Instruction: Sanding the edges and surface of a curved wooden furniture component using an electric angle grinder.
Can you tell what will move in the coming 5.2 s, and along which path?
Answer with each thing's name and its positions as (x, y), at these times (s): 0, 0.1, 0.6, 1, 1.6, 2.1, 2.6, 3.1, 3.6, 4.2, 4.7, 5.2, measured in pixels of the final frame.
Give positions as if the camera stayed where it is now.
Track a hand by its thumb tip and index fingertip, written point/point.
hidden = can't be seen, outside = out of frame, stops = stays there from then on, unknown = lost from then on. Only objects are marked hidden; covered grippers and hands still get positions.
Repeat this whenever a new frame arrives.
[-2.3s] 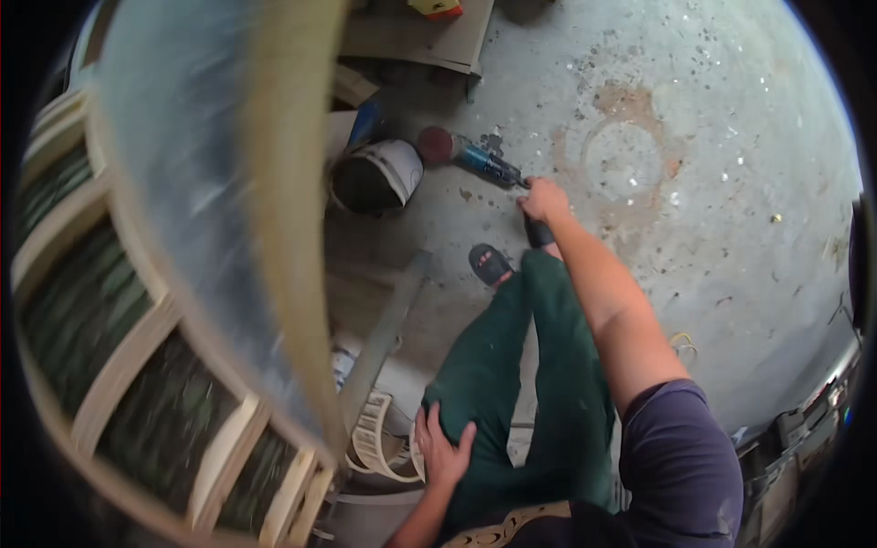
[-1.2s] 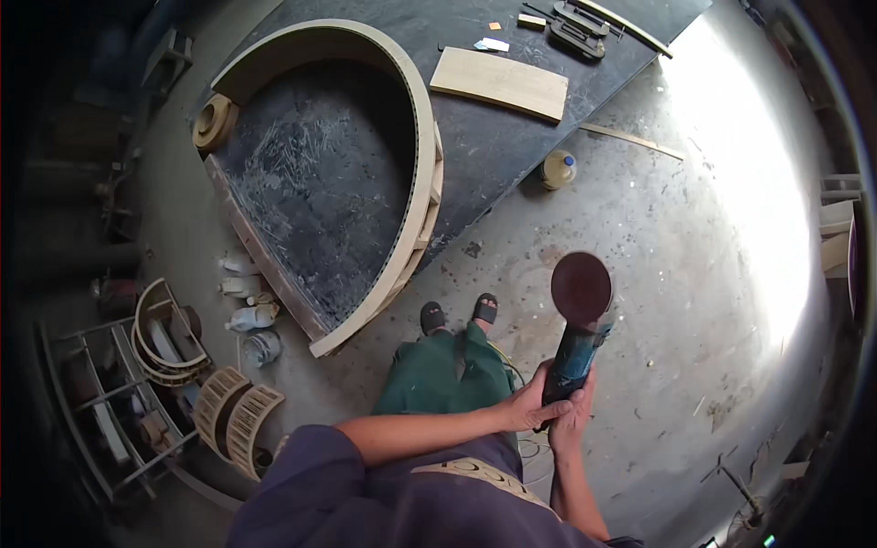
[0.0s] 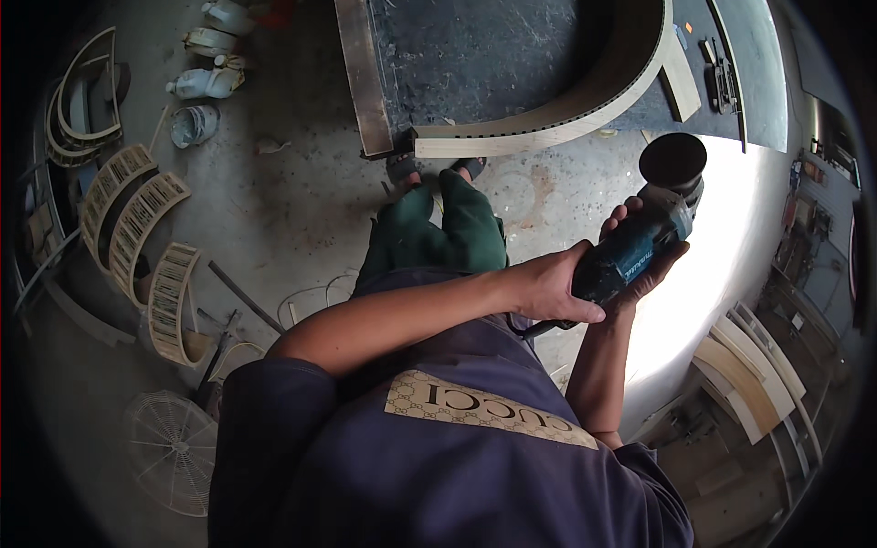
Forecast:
teal angle grinder: (633, 247) (625, 244) (569, 230) (482, 220) (472, 213) (498, 211) (496, 203) (432, 202) (562, 204) (534, 197) (615, 182) (572, 180)
large curved wooden frame: (651, 48) (651, 48) (651, 48) (643, 72) (636, 87) (637, 83) (638, 80) (640, 75) (634, 86) (619, 93) (631, 83) (629, 84)
left hand: (598, 320)/(596, 275) (587, 310)/(584, 267) (408, 162)/(394, 118) (402, 151)/(419, 123) (408, 151)/(418, 125) (402, 151)/(416, 124) (402, 152)/(415, 126) (406, 154)/(416, 127) (399, 154)/(414, 126) (391, 153)/(405, 126) (383, 161)/(401, 129) (384, 162)/(399, 128)
right hand: (690, 250)/(649, 194) (678, 227)/(641, 184) (541, 241)/(598, 193) (459, 252)/(513, 183) (445, 247)/(492, 177) (470, 243)/(525, 177) (466, 237)/(521, 170) (420, 248)/(456, 171) (533, 215)/(585, 171) (522, 235)/(552, 166) (594, 202)/(627, 153) (565, 219)/(587, 152)

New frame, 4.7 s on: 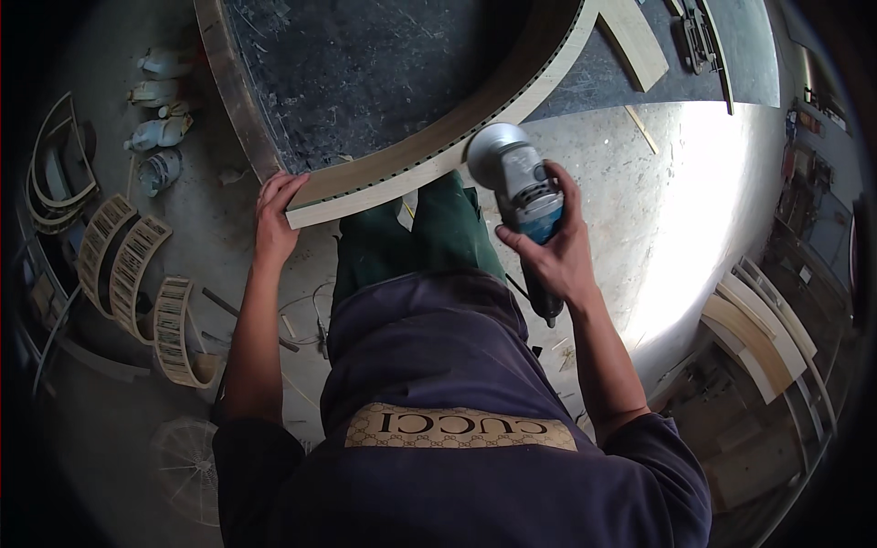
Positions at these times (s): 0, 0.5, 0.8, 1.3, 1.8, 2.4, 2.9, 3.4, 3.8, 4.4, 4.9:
teal angle grinder: (529, 203) (468, 213) (556, 190) (423, 239) (594, 133) (548, 151) (649, 117) (644, 203) (630, 208) (616, 211) (609, 224)
large curved wooden frame: (551, 66) (548, 67) (549, 66) (548, 70) (557, 56) (573, 30) (572, 6) outside (609, 21) (614, 30) (559, 5)
left hand: (298, 207)/(305, 173) (300, 207)/(303, 173) (294, 209)/(302, 174) (297, 207)/(303, 172) (293, 212)/(296, 177) (306, 281)/(274, 266) (479, 155)/(449, 95) (495, 133)/(500, 85) (500, 151)/(521, 103) (501, 93)/(534, 56) (431, 1)/outside
right hand: (501, 234)/(547, 161) (464, 259)/(486, 174) (524, 212)/(572, 146) (432, 282)/(433, 201) (571, 163)/(599, 96) (553, 201)/(557, 117) (630, 119)/(658, 80) (634, 197)/(658, 178) (623, 197)/(647, 184) (609, 202)/(631, 192) (603, 213)/(625, 205)

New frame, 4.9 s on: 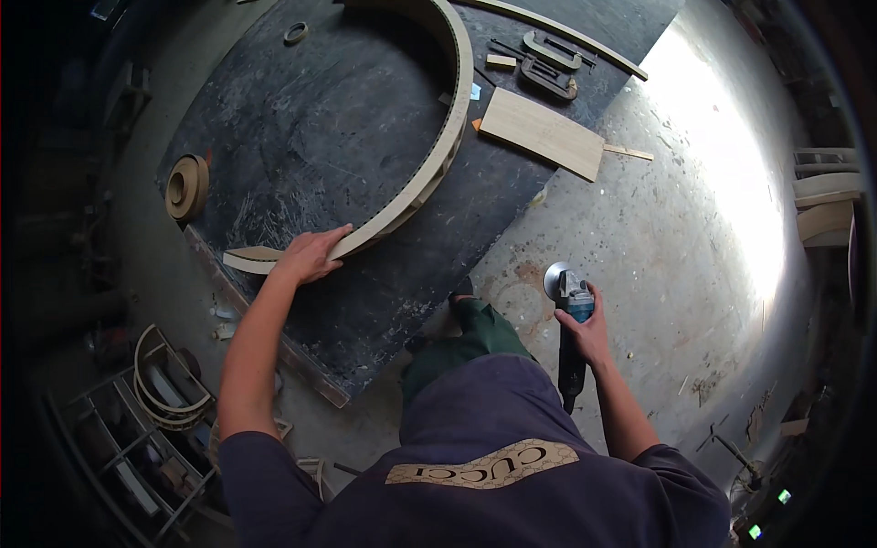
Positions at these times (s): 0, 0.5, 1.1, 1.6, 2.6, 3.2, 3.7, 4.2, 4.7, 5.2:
teal angle grinder: (575, 312) (586, 341) (614, 386) (635, 371) (675, 315) (673, 256) (681, 263) (668, 251) (624, 286) (489, 322)
large curved wooden frame: (445, 151) (418, 150) (390, 129) (390, 129) (390, 129) (405, 148) (478, 218) (468, 231) (455, 264) (443, 277)
flat wooden board: (543, 133) (543, 133) (543, 133) (533, 115) outside outside outside hidden hidden hidden
left hand: (339, 262)/(351, 224) (307, 268)/(309, 238) (516, 205)/(502, 205) (534, 129)/(503, 139) (582, 10)/outside (433, 109)/(417, 106) (506, 214)/(494, 195) (460, 241)/(445, 229) (328, 257)/(321, 251) (340, 248)/(333, 247)
right hand: (558, 312)/(588, 282) (569, 337)/(604, 314) (610, 376)/(634, 376) (628, 363)/(648, 360) (665, 312)/(686, 311) (664, 256)/(682, 246) (673, 261)/(690, 249) (659, 253)/(673, 227) (607, 292)/(632, 251) (473, 354)/(502, 291)

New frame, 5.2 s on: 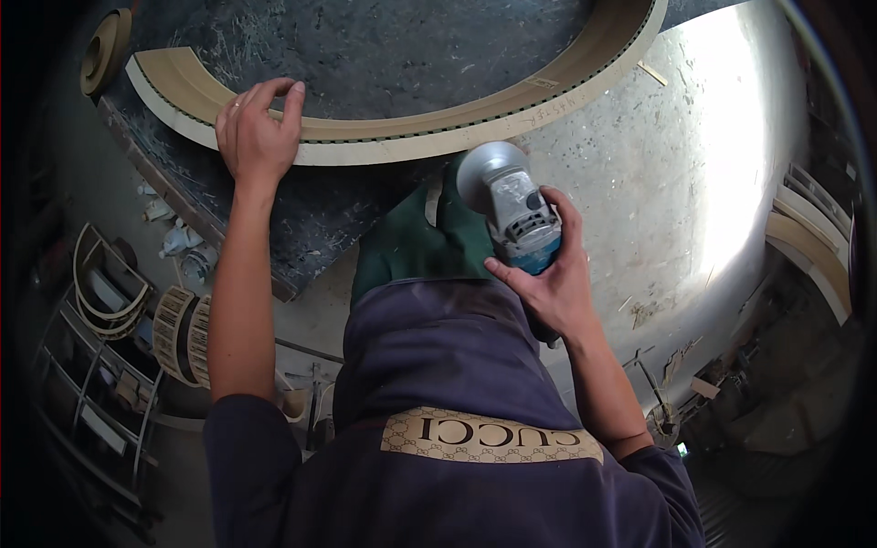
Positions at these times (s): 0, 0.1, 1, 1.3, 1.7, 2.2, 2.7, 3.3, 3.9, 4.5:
teal angle grinder: (521, 226) (489, 227) (556, 203) (446, 212) (563, 194) (573, 245) (459, 221) (526, 217) (382, 221) (553, 218)
left hand: (300, 87)/(290, 86) (302, 85)/(293, 86) (304, 86)/(293, 88) (303, 87)/(294, 88) (301, 89)/(290, 90) (328, 169)/(317, 133) (300, 98)/(289, 83) (292, 84)/(285, 83) stops
right hand: (490, 266)/(547, 187) (464, 268)/(515, 184) (520, 220)/(584, 166) (433, 263)/(471, 175) (527, 214)/(586, 157) (534, 259)/(596, 205) (439, 268)/(489, 185) (491, 245)/(554, 183) (380, 268)/(405, 181) (515, 237)/(576, 183)

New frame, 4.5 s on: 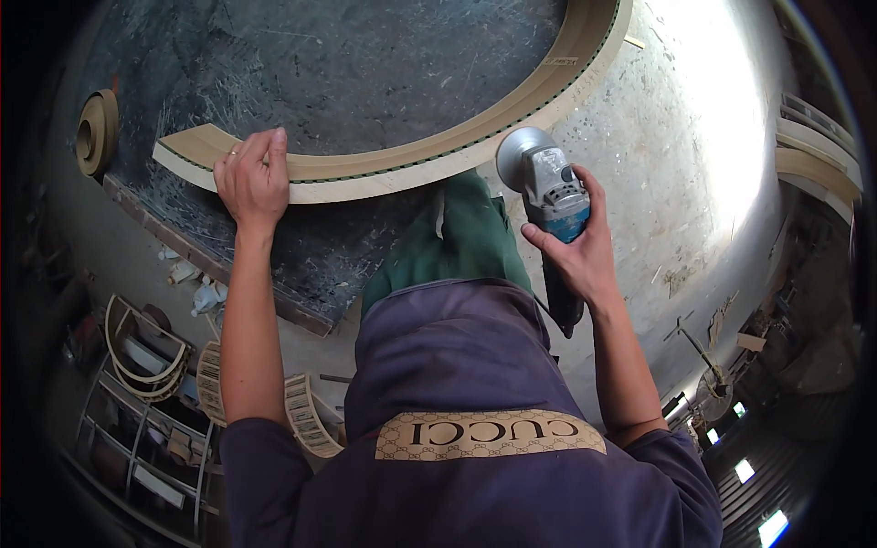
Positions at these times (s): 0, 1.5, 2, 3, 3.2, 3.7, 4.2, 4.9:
teal angle grinder: (556, 205) (666, 157) (585, 168) (612, 109) (575, 135) (607, 103) (530, 156) (615, 101)
large curved wooden frame: (432, 158) (469, 135) (421, 138) (430, 141) (430, 141) (428, 144) (420, 152) (420, 149)
left hand: (282, 133)/(279, 135) (312, 169)/(262, 177) (225, 152)/(197, 150) (216, 152)/(193, 156) stops
right hand: (524, 232)/(571, 167) (649, 186)/(660, 119) (578, 213)/(590, 124) (591, 137)/(613, 74) (565, 174)/(580, 97) (592, 135)/(607, 71) (547, 202)/(546, 119) (598, 124)/(620, 69)

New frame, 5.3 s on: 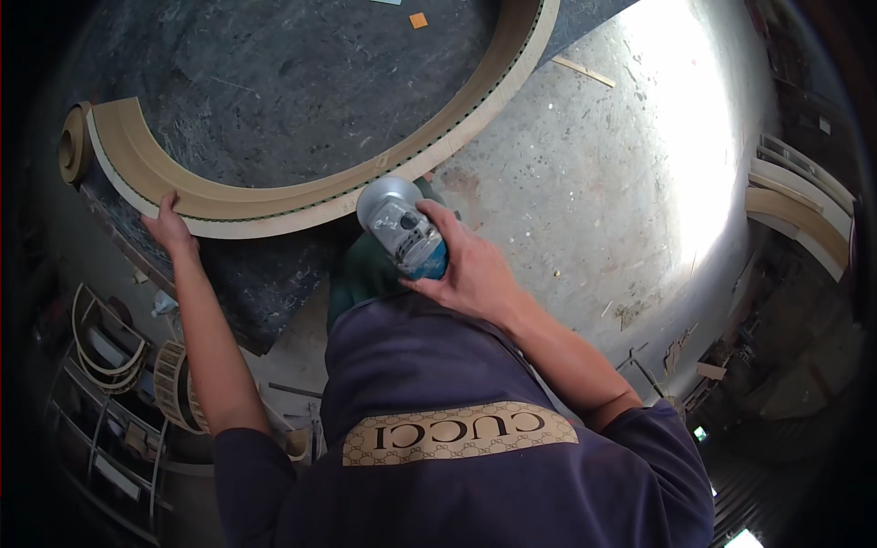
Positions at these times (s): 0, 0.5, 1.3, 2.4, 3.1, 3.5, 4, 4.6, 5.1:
teal angle grinder: (408, 237) (479, 193) (360, 255) (551, 212) (549, 246) (536, 250) (513, 271) (470, 288) (314, 281)
large curved wooden frame: (345, 195) (350, 195) (339, 191) (334, 200) (334, 200) (322, 205) (309, 208) (295, 210) (301, 204)
left hand: (171, 190)/(153, 186) (171, 191)/(152, 190) (174, 183)/(156, 186) (276, 194)/(229, 163) (432, 237)/(414, 173) (402, 249)/(375, 187) (346, 254)/(316, 204) (277, 246)/(258, 216) (204, 158)/(195, 147)
right hand: (412, 281)/(424, 202) (463, 234)/(494, 158) (370, 300)/(379, 221) (518, 221)/(570, 176) (521, 255)/(572, 213) (506, 264)/(560, 217) (477, 291)/(538, 238) (434, 310)/(498, 252) (313, 320)/(328, 246)

